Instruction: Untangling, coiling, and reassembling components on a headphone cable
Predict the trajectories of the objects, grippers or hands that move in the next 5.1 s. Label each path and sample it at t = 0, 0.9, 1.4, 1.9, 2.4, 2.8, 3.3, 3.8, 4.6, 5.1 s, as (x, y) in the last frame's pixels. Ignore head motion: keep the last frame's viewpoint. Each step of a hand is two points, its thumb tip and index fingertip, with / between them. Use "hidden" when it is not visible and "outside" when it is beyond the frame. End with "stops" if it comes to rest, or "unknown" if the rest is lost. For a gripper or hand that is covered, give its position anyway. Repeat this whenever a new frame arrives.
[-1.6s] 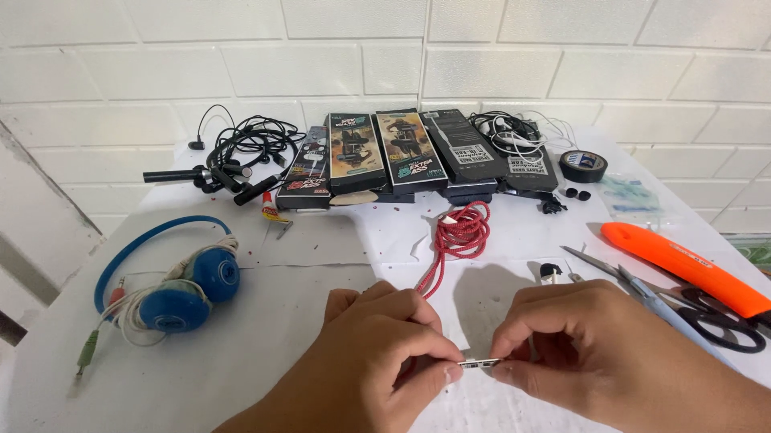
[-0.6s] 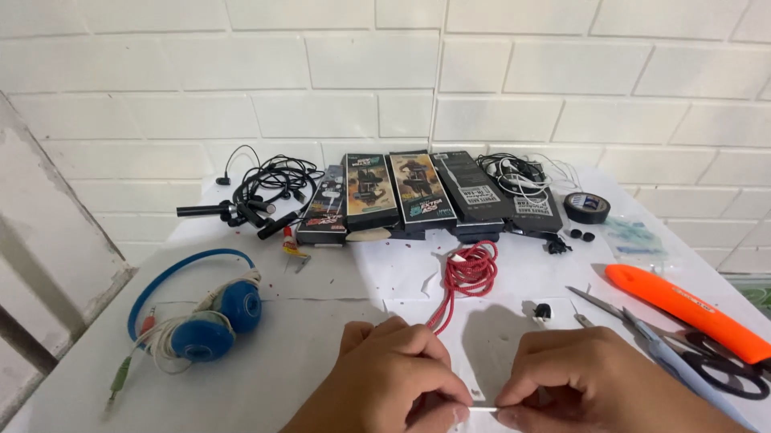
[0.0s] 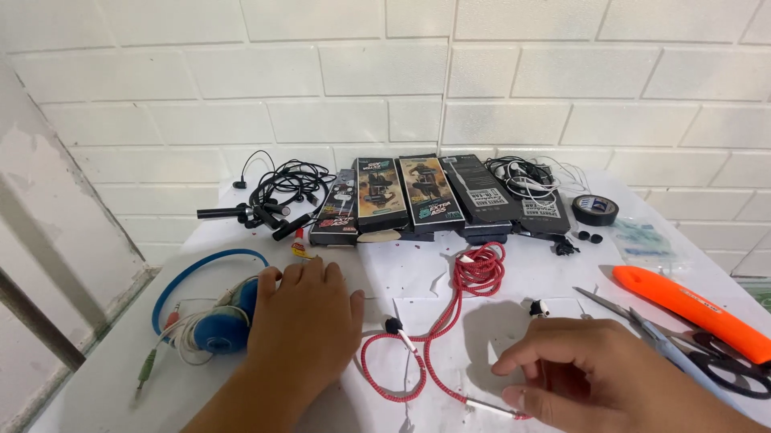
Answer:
red braided earphones: (455, 322) (455, 322) (455, 322) (455, 322) (455, 316) (453, 315) (457, 311) stops
black and white remote cover strip: hidden hidden hidden (503, 383) (502, 385) (507, 381) (507, 390) (506, 386) (505, 380) (519, 343)
left hand: (359, 292)/(334, 276) (316, 257)/(322, 259) (438, 314)/(446, 319) (490, 393)/(499, 354) (470, 398)/(469, 411) (474, 399)/(490, 367) (484, 389)/(489, 383) (485, 413)/(497, 409) (482, 411)/(488, 388) (481, 386)/(486, 383)
right hand: (509, 400)/(502, 390) (519, 400)/(508, 398) (530, 357)/(504, 327) (521, 393)/(506, 395) (523, 391)/(517, 399) (526, 391)/(503, 367) (512, 399)/(511, 405) (509, 422)/(533, 425) (512, 394)/(498, 383) (529, 361)/(519, 353)

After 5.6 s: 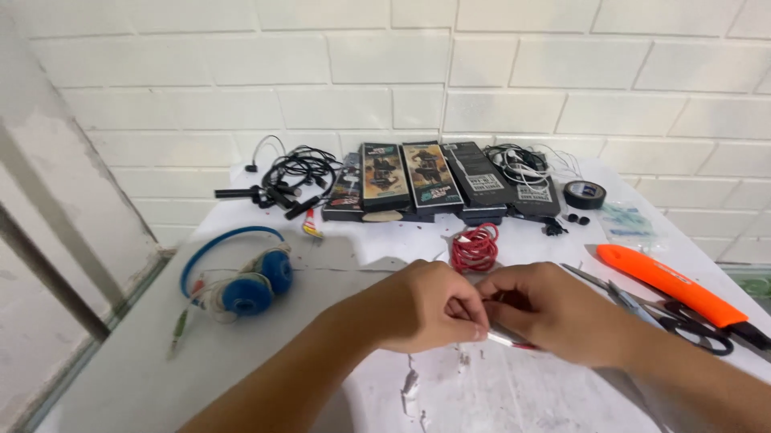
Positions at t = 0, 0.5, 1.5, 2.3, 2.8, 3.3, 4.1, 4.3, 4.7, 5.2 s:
red braided earphones: (470, 267) (461, 268) (453, 282) stops
blue headphones: (241, 279) (241, 279) (235, 234) (243, 247) stops
small gray plastic strip: (316, 242) (316, 242) (316, 242) hidden hidden (364, 255) hidden hidden hidden hidden
left hand: (483, 335)/(482, 338) (478, 335)/(474, 328) (254, 267)/(233, 259) (301, 239)/(308, 240) (347, 246)/(349, 255) (341, 274)/(364, 241) (241, 165)/(294, 204) (353, 214)/(334, 237) (381, 293)/(387, 294) (378, 280)/(380, 281)
right hand: (483, 311)/(470, 323) (499, 308)/(473, 320) (501, 308)/(479, 320) (493, 314)/(480, 326) (517, 310)/(491, 306) (498, 313)/(492, 318) stops

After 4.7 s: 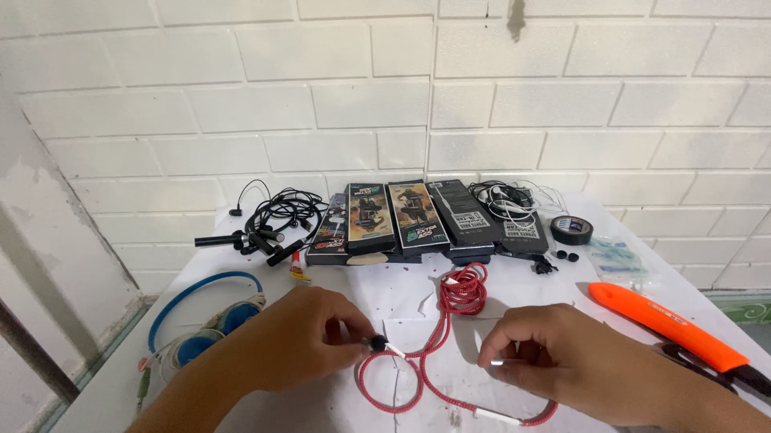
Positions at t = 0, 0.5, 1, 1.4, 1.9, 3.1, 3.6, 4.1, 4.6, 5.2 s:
red braided earphones: (442, 337) (442, 337) (442, 337) (442, 337) (442, 337) (444, 326) (448, 327) stops
black and white remote cover strip: (500, 362) (500, 362) (499, 365) (497, 365) (489, 362) (489, 360) (485, 346) (489, 379) (481, 385) (481, 390)
left hand: (367, 350)/(374, 349) (365, 332)/(367, 333) (365, 317)/(369, 325) (356, 316)/(340, 324) (460, 401)/(458, 374) (472, 408)/(471, 407) (473, 393)/(472, 393) (467, 390)/(468, 393) (468, 389)/(484, 371) (469, 391)/(479, 366)
right hand: (501, 370)/(486, 375) (497, 370)/(485, 377) (500, 371)/(485, 377) (501, 372)/(485, 378) (494, 369)/(470, 377) (500, 365)/(494, 366) (493, 351)/(493, 358) (503, 385)/(495, 387) (489, 383)/(482, 391) (493, 399)/(477, 398)

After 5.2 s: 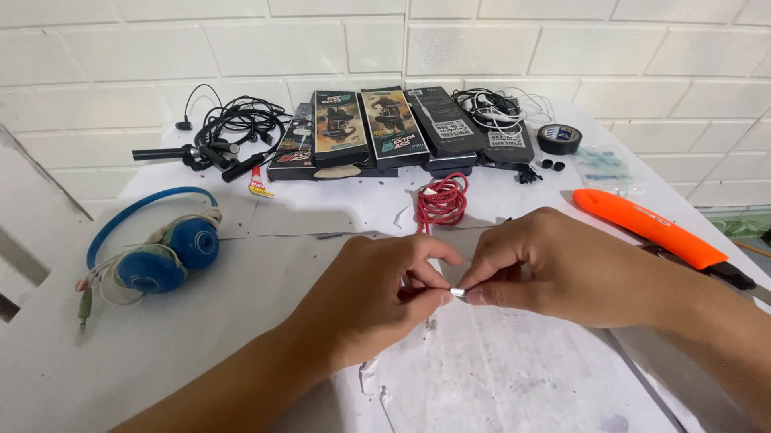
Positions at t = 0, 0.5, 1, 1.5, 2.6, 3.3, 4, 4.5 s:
red braided earphones: (428, 232) (428, 231) (428, 230) (428, 231) (419, 252) (420, 250) (431, 230) (425, 240)
black and white remote cover strip: (459, 292) (459, 287) (468, 290) (464, 292) (323, 203) (313, 194) stops
metal tweezers: hidden hidden hidden hidden (618, 273) (618, 273) (603, 276) (596, 277)
left hand: (445, 296)/(457, 272) (447, 291)/(452, 268) (453, 298)/(460, 255) (455, 296)/(461, 259) (315, 205)/(314, 209) (375, 270)/(374, 250) (452, 280)/(454, 251) (448, 309)/(460, 295)
right hand: (471, 303)/(454, 303) (471, 294)/(454, 303) (480, 293)/(468, 297) (474, 299)/(459, 302) (578, 148)/(568, 159) (500, 243)/(495, 234) (486, 239)/(484, 253) (556, 261)/(580, 271)

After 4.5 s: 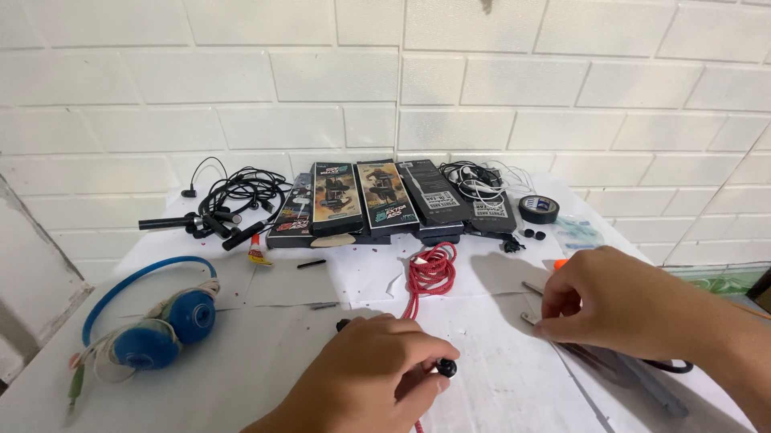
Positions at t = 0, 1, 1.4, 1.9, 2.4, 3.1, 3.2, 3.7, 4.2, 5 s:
metal tweezers: (576, 351) (502, 340) (462, 299) (488, 326) (498, 323) (487, 322) (488, 323) (491, 306) (462, 318) (448, 308)
left hand: (440, 381)/(452, 365) (443, 378)/(444, 362) (427, 343)/(432, 355) (429, 334)/(428, 329) (440, 348)/(442, 311) (435, 360)/(429, 332) (437, 360)/(433, 329) (433, 342)/(447, 308) (416, 325)/(437, 295) (419, 320)/(434, 303)
right hand: (542, 330)/(565, 341) (500, 344)/(484, 352) (468, 302)/(457, 323) (449, 342)/(439, 324) (452, 329)/(454, 347) (446, 345)/(450, 350) (445, 340)/(450, 356) (456, 315)/(457, 341) (452, 326)/(435, 304) (458, 335)/(441, 295)

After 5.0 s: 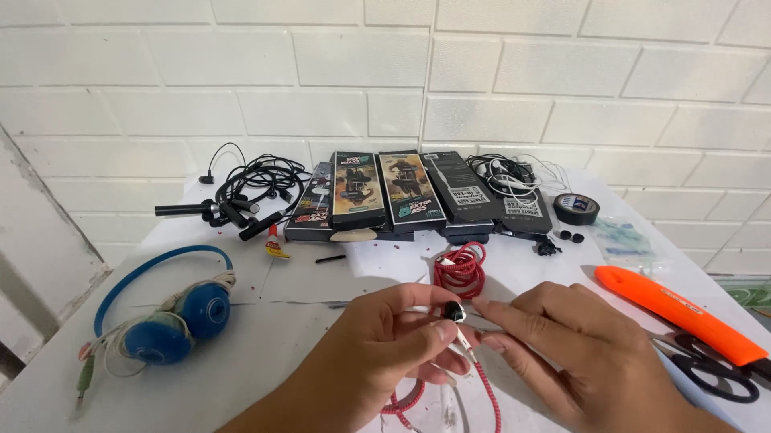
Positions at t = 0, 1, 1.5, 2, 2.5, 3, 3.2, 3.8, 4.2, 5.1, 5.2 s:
metal tweezers: (496, 325) (490, 341) (484, 340) (526, 339) (523, 345) (509, 331) (515, 326) (542, 344) (540, 347) (512, 327) (513, 326)
left hand: (451, 329)/(466, 310) (462, 339)/(471, 316) (472, 351)/(479, 321) (471, 349)/(472, 316) (477, 356)/(481, 321) (471, 354)/(488, 331) (471, 354)/(482, 326) (467, 346)/(488, 348) (469, 335)/(477, 364) (474, 348)/(490, 348) (473, 349)/(490, 351)
right hand: (496, 349)/(478, 303) (495, 354)/(476, 315) (497, 359)/(483, 331) (507, 346)/(483, 314) (508, 355)/(483, 327) (504, 342)/(493, 327) (507, 337)/(497, 321) (509, 348)/(486, 327) (506, 356)/(482, 331) (512, 337)/(502, 323) (514, 334)/(503, 321)

